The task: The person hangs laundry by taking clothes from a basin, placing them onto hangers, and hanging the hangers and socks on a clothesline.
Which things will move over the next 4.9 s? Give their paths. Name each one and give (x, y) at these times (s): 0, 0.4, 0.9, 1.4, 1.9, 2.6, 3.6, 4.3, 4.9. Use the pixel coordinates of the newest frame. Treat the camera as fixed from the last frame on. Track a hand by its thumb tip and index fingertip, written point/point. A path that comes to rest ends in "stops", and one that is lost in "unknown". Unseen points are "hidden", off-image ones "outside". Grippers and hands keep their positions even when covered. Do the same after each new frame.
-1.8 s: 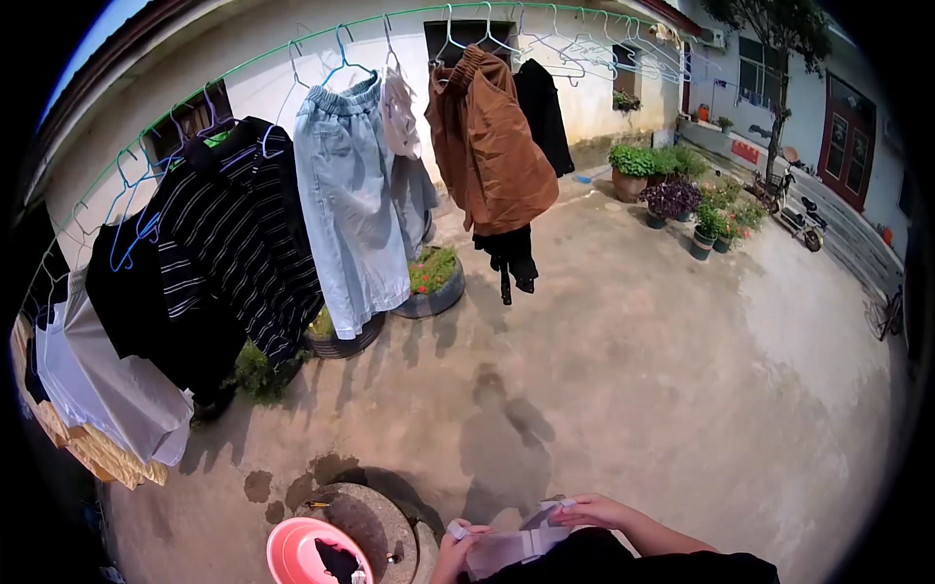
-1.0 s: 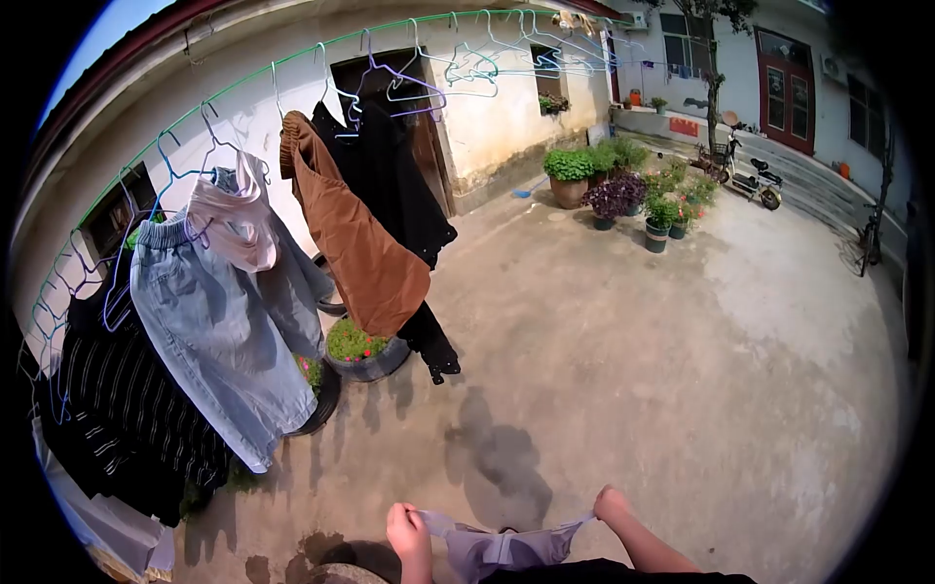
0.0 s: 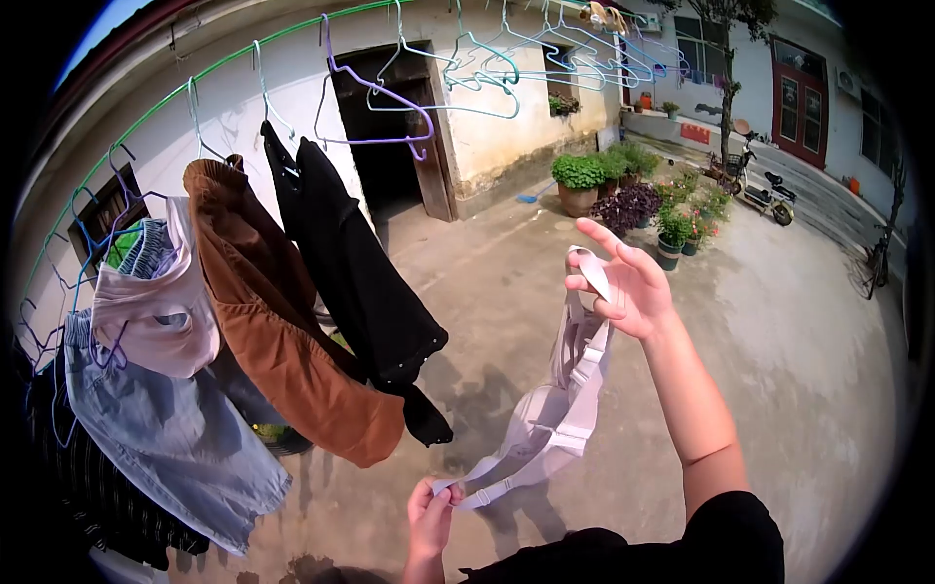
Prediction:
pale lilac bra: (555, 409) (514, 294) (488, 308) (539, 274) (583, 440) (632, 441) (652, 450) (629, 444) (613, 376)
pale blue wire hanger: (435, 85) (414, 84) (417, 63) (447, 48) (640, 266) (640, 408) (595, 424) (587, 431) (560, 259)
left hand: (447, 493)/(443, 492) (479, 449)/(478, 443) (465, 442)/(454, 423) (431, 402)/(457, 383) (448, 373)/(477, 385) (568, 391)/(554, 372) (555, 410)/(552, 412) (548, 428)/(546, 428) (475, 450)/(472, 436)
right hand: (629, 245)/(578, 223) (476, 86)/(474, 119) (448, 58)/(439, 102) (493, 50)/(483, 69) (726, 354)/(683, 363) (737, 433)/(708, 452) (732, 399)/(717, 405) (699, 407)/(696, 389) (686, 303)/(685, 298)

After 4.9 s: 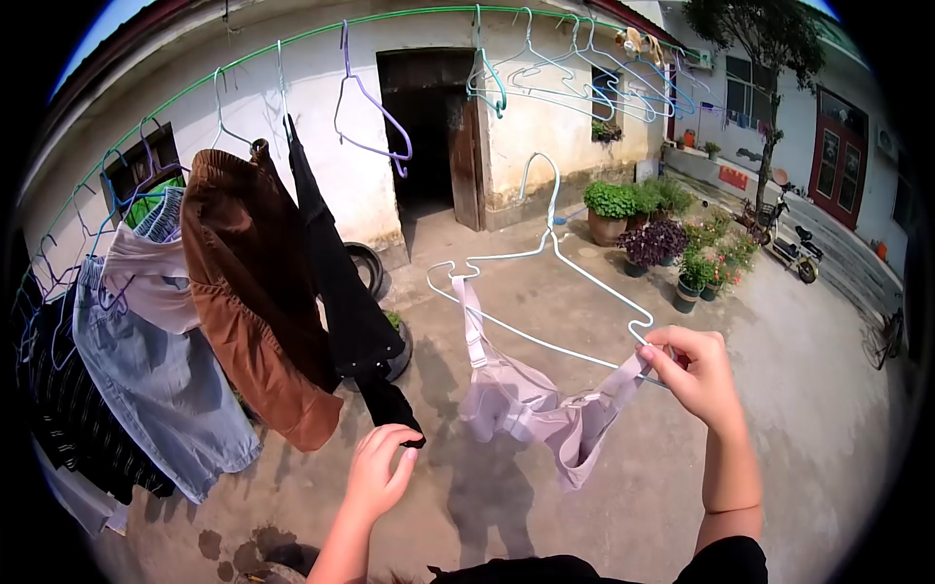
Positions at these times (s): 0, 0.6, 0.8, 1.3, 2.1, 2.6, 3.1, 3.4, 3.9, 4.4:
pale lilac bra: (538, 412) (437, 179) (408, 210) (441, 222) stops
pale blue wire hanger: (546, 285) (424, 50) (416, 91) hidden hidden hidden hidden hidden hidden hidden
left hand: (413, 453)/(414, 439) (357, 554)/(359, 553) outside outside outside outside outside outside outside outside
right hand: (647, 352)/(649, 346) (468, 54)/(473, 54) (447, 106)/(450, 103) (359, 495)/(341, 490) outside outside outside outside outside outside

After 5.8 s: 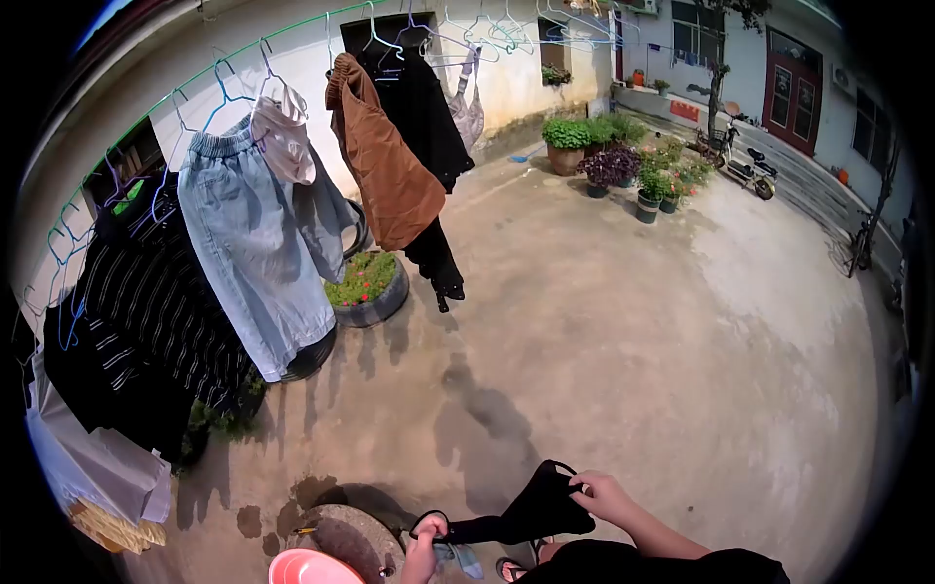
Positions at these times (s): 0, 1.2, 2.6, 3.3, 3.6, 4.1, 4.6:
black bra: (538, 508) (588, 158) (542, 91) (549, 87) (564, 110) (558, 101) (520, 104)
light blue wire hanger: hidden (542, 34) (553, 31) (556, 31) (539, 28) (539, 30) (521, 31)
gray-green sock with white toe: (465, 559) (567, 224) (494, 66) (482, 63) (478, 66) (511, 76) (556, 90)
gray-green sock with white toe: (444, 553) (542, 227) (482, 68) (469, 62) (465, 61) (499, 76) (530, 88)
left hand: (439, 525)/(441, 518) (545, 190)/(557, 187) (494, 34)/(492, 41) (501, 33)/(496, 45) (501, 35)/(489, 46) (513, 51)/(509, 52) (554, 68)/(548, 66)
right hand: (575, 497)/(572, 491) (592, 66)/(586, 70) (584, 27)/(585, 31) (587, 27)/(588, 32) (586, 28)/(585, 32) (591, 31)/(586, 32) (566, 86)/(560, 72)

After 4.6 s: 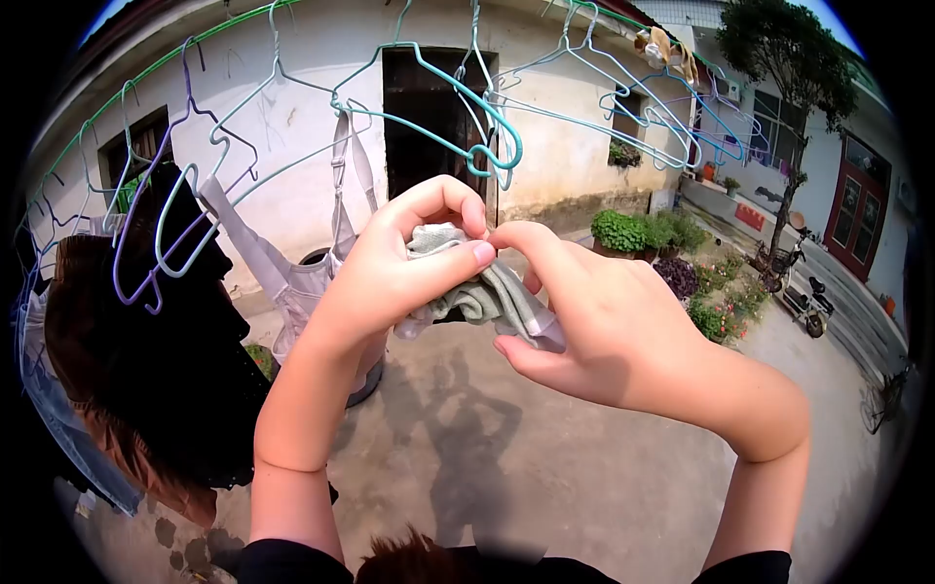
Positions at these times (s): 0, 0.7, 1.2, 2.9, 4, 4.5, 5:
gray-green sock with white toe: (511, 304) outside (462, 32) (438, 19) hidden hidden hidden
gray-green sock with white toe: (438, 277) (350, 241) outside (341, 22) hidden hidden hidden
left hand: (492, 251)/(475, 230) (296, 242)/(367, 145) outside unknown
right hand: (525, 329)/(520, 267) outside outside unknown

